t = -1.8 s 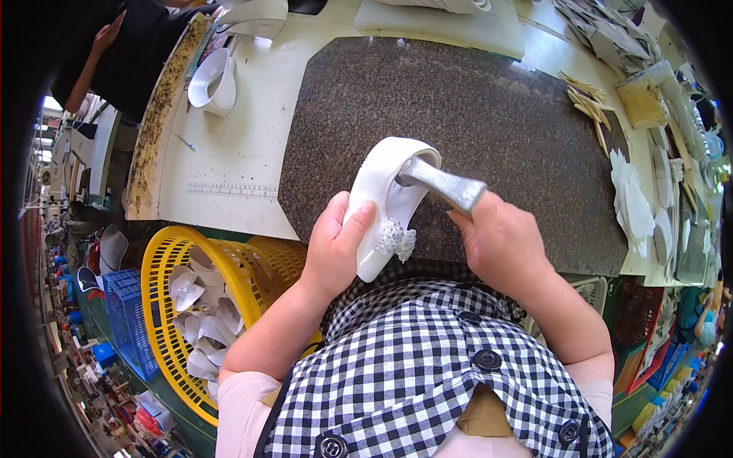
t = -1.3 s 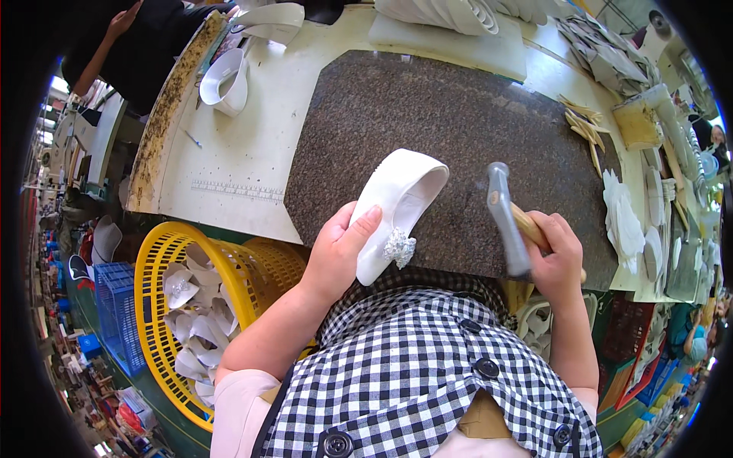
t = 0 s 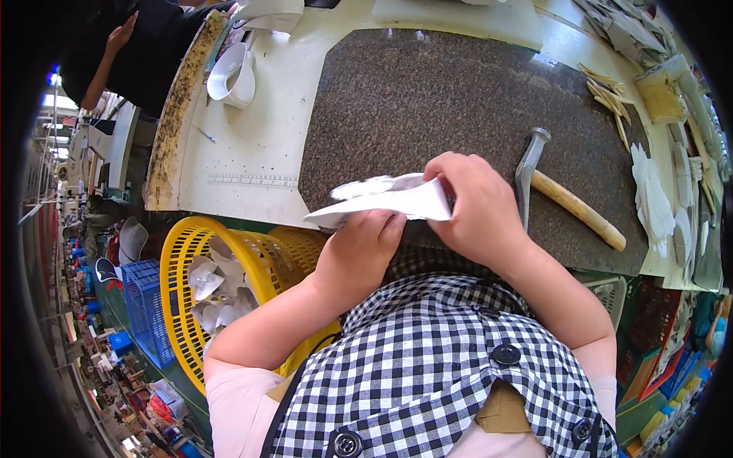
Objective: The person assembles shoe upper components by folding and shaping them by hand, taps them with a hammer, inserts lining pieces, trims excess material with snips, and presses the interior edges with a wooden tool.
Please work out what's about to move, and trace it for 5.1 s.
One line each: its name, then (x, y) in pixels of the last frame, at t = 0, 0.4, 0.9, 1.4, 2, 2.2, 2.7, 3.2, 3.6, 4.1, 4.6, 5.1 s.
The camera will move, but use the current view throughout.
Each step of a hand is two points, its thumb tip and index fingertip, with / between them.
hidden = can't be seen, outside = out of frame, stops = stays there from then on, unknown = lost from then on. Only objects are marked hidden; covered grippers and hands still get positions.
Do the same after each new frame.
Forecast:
white shoe upper with rhinestone ornament: (387, 200) (384, 188) (398, 184) (383, 192) (444, 54) outside outside outside stops
white shoe upper with folded flap: (273, 11) (273, 11) (273, 11) (273, 11) (273, 11) (273, 11) (273, 11) (273, 11) outside (452, 110) (444, 195) (461, 151)
left hand: (392, 240)/(404, 213) (378, 234)/(389, 209) (430, 222)/(438, 195) (298, 185)/(358, 166) (342, 149)/(360, 151) (370, 155)/(378, 160) (385, 169)/(385, 172) (288, 47)/(297, 52) (294, 2)/outside (408, 134)/(415, 143) (406, 151)/(437, 165) (420, 153)/(433, 141)
right hand: (436, 200)/(435, 178) (446, 173)/(440, 157) (452, 179)/(448, 157) (437, 246)/(445, 214) (509, 130)/(501, 119) (545, 40)/(540, 28) (485, 26)/outside (530, 152)/(532, 107) (539, 183)/(538, 155) (509, 166)/(507, 133) (501, 178)/(488, 153) (441, 239)/(471, 187)

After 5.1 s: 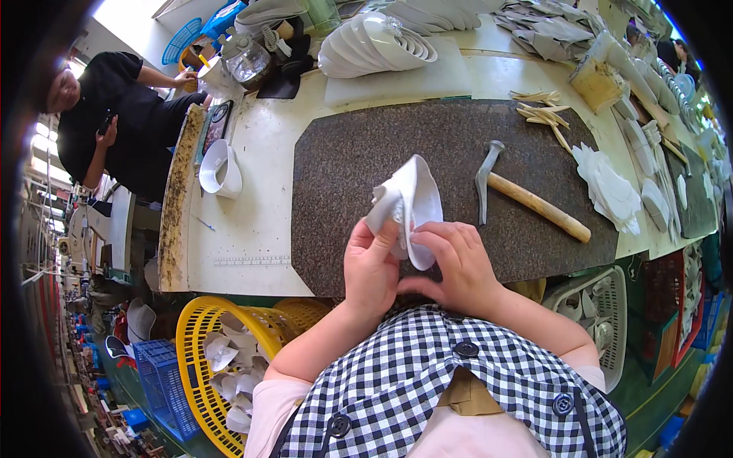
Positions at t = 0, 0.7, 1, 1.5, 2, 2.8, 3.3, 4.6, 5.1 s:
white shoe upper with folded flap: (408, 211) (381, 184) (374, 192) (401, 203) (385, 195) stops
thin white lining piece: hidden hidden hidden hidden hidden (595, 176) (628, 188) (663, 198) (611, 268)
thin white lining piece: hidden hidden hidden hidden hidden hidden hidden (628, 192) (605, 219)
left hand: (377, 219)/(388, 207) (347, 191)/(352, 179) (385, 256)/(390, 236) (419, 283)/(414, 250) (407, 279)/(399, 244) (554, 235)/(572, 212) (574, 223)/(578, 194) (578, 224)/(583, 195) (592, 238)/(589, 209)
right hand: (410, 284)/(421, 237) (420, 241)/(401, 224) (418, 249)/(407, 230) (516, 179)/(504, 164) (597, 175)/(601, 165) (588, 166)/(596, 168) (651, 194)/(647, 191) (649, 189)/(649, 194) (637, 225)/(629, 224)

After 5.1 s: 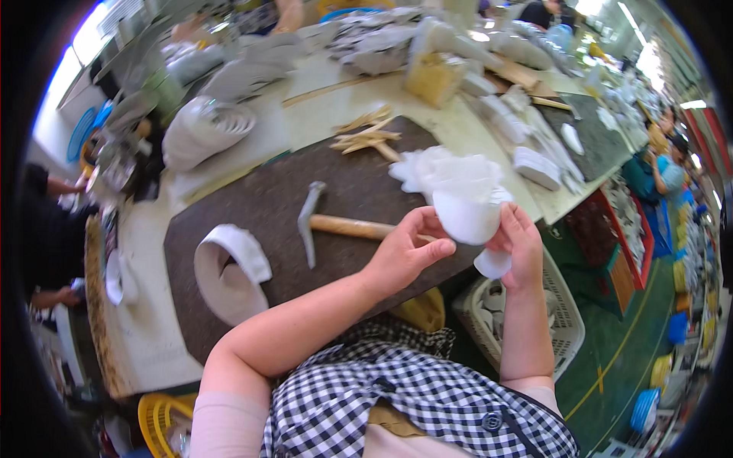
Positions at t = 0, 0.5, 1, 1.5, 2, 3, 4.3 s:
white shoe upper with folded flap: (231, 273) (231, 273) (231, 273) (242, 266) (241, 267) (242, 271) (257, 233)
thin white lining piece: (493, 263) hidden hidden hidden (331, 272) (333, 271) (381, 270)
thin white lining piece: (466, 216) (309, 317) (259, 295) (266, 295) (265, 297) (257, 300) (268, 263)
left hand: (451, 245)/(445, 213) (301, 323)/(288, 326) (239, 290)/(235, 292) (248, 292)/(241, 292) (249, 294)/(241, 293) (222, 292)/(221, 288) (251, 261)/(231, 239)
right hand: (510, 207)/(501, 210) (336, 308)/(332, 295) (274, 287)/(272, 274) unknown

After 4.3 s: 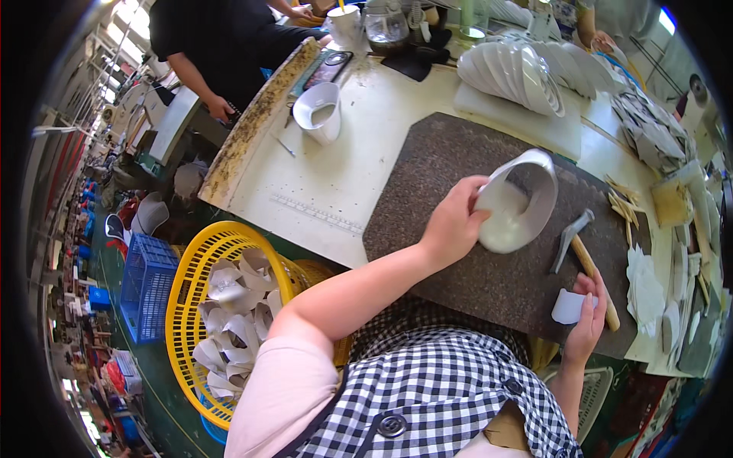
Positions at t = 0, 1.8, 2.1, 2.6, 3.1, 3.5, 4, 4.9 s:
white shoe upper with folded flap: (518, 202) (501, 145) stops
plain white shoe upper: (318, 112) (438, 183) (464, 229) (475, 237) (472, 240) (472, 240) (472, 238) (466, 235)
thin white lining piece: (568, 307) (563, 285) (564, 283) (463, 267) (460, 273) (459, 274) (456, 273) (450, 265)
thin white lining piece: (502, 229) (496, 172) stops
left hand: (487, 215)/(484, 182) (436, 228)/(459, 199) (447, 278)/(472, 259) (442, 292)/(445, 259) (442, 262)/(431, 237) (443, 266)/(434, 238) (439, 259)/(439, 229) (462, 316)/(479, 284)
right hand: (592, 295)/(596, 272) (579, 301)/(579, 291) (581, 300)/(580, 289) (484, 269)/(482, 258) (479, 276)/(478, 263) (478, 279)/(477, 267) (475, 278)/(477, 266) (497, 264)/(505, 251)

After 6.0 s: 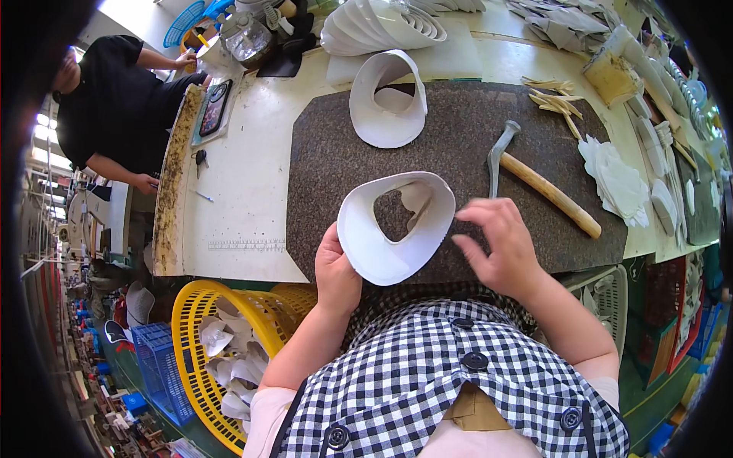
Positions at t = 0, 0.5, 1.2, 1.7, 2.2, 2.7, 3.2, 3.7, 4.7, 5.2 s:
plain white shoe upper: (395, 227) (376, 252) (417, 273) (411, 270) (403, 278) (403, 272) (411, 267) (400, 273) (372, 251) (377, 249)
thin white lining piece: (376, 254) (360, 297) (433, 330) (414, 329) (400, 331) (406, 321) (430, 319) (397, 318) (371, 295) (375, 294)
left hand: (364, 237)/(363, 218) (374, 236)/(384, 224) (393, 217)/(397, 212) (415, 226)/(434, 215) (416, 240)/(427, 221) (412, 233)/(422, 217) (408, 234)/(418, 216) (409, 242)/(416, 220) (376, 216)/(374, 196) (384, 209)/(384, 192)
right hand: (460, 237)/(461, 218) (442, 255)/(425, 242) (463, 254)/(446, 242) (465, 254)/(448, 239) (459, 261)/(444, 245) (434, 245)/(432, 229) (432, 234)/(433, 226) (425, 246)/(425, 237) (465, 149)/(468, 147) (464, 79)/(464, 80)

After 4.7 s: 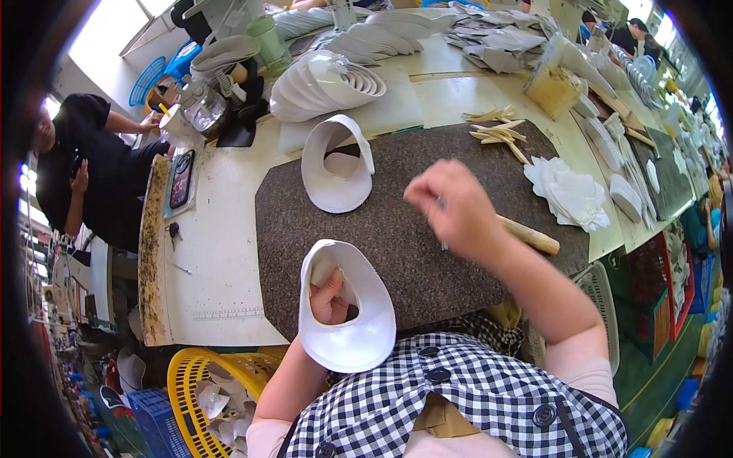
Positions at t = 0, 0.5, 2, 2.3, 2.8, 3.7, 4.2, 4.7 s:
plain white shoe upper: (346, 306) (350, 304) (346, 305) (361, 298) (371, 291) (341, 303) stops
thin white lining piece: (350, 346) (354, 344) (348, 344) (370, 339) (385, 326) (367, 346) (344, 348) (339, 344)
dark thread snips: (407, 129) (407, 129) (430, 128) (433, 132) (390, 266) (355, 272) (353, 260) (393, 244)
left hand: (344, 274)/(341, 255) (351, 267)/(349, 250) (353, 270)/(350, 254) (357, 260)/(363, 248) (360, 271)/(364, 254) (334, 272)/(343, 258) (332, 270)/(351, 262) (340, 267)/(342, 248)
right hand: (416, 202)/(419, 199) (413, 125)/(414, 126) (439, 134)/(432, 125) (448, 143)/(449, 136) (389, 280)/(403, 271) (359, 287)/(375, 279) (359, 270)/(369, 273) (375, 259)/(386, 240)

